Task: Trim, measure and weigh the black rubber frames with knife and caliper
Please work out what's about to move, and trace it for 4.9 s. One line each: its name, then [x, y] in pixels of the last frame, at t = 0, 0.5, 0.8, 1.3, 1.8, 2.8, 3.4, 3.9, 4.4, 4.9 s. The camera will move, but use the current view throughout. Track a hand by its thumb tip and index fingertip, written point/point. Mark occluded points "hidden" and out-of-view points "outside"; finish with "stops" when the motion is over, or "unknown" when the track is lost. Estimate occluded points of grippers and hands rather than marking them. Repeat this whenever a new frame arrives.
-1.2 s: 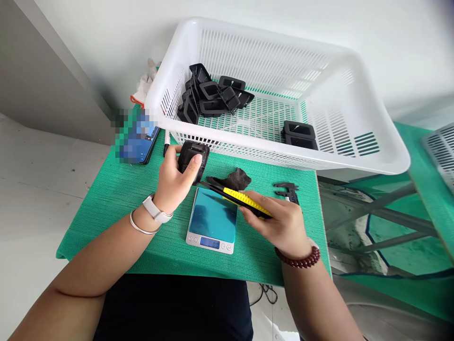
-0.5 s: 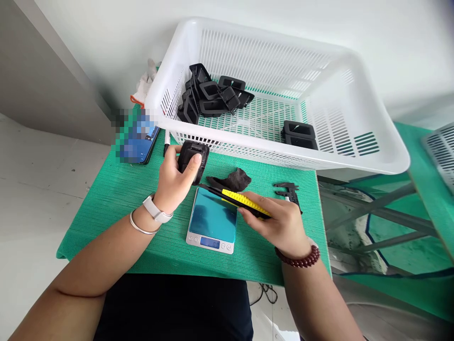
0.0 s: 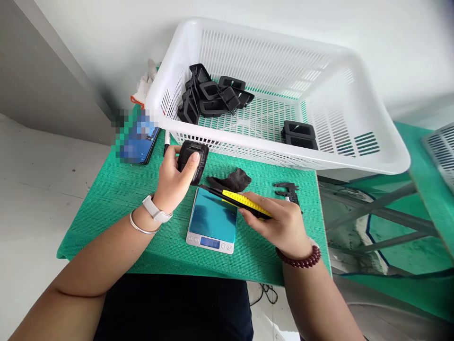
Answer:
black rubber frame: [193, 161] [193, 161] [194, 161] [197, 168] [199, 169] [200, 172] [201, 173] [205, 178] [206, 181] [207, 173]
yellow and black utility knife: [240, 201] [240, 201] [240, 201] [245, 199] [240, 204] [251, 195] [250, 196] [263, 187] [266, 189] [261, 191]
left hand: [198, 153]/[188, 157] [199, 153]/[189, 158] [199, 154]/[189, 157] [200, 151]/[192, 162] [201, 152]/[193, 163] [198, 152]/[196, 167] [198, 154]/[201, 164] [203, 168]/[215, 163] [203, 170]/[215, 165] [209, 176]/[204, 160]
right hand: [242, 207]/[240, 195] [242, 208]/[240, 195] [241, 207]/[238, 195] [245, 207]/[242, 194] [242, 211]/[238, 199] [253, 205]/[252, 194] [251, 204]/[250, 194] [262, 198]/[260, 191] [265, 199]/[261, 192] [261, 200]/[258, 193]

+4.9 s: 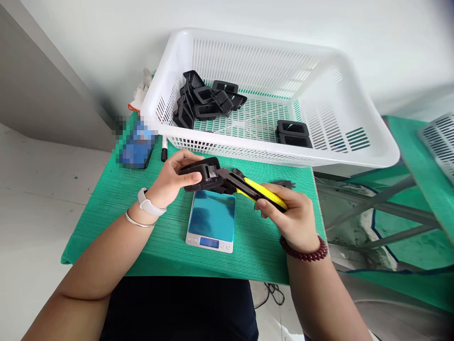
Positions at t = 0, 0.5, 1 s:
left hand: [203, 178]/[199, 163] [210, 187]/[208, 162] [211, 188]/[213, 163]

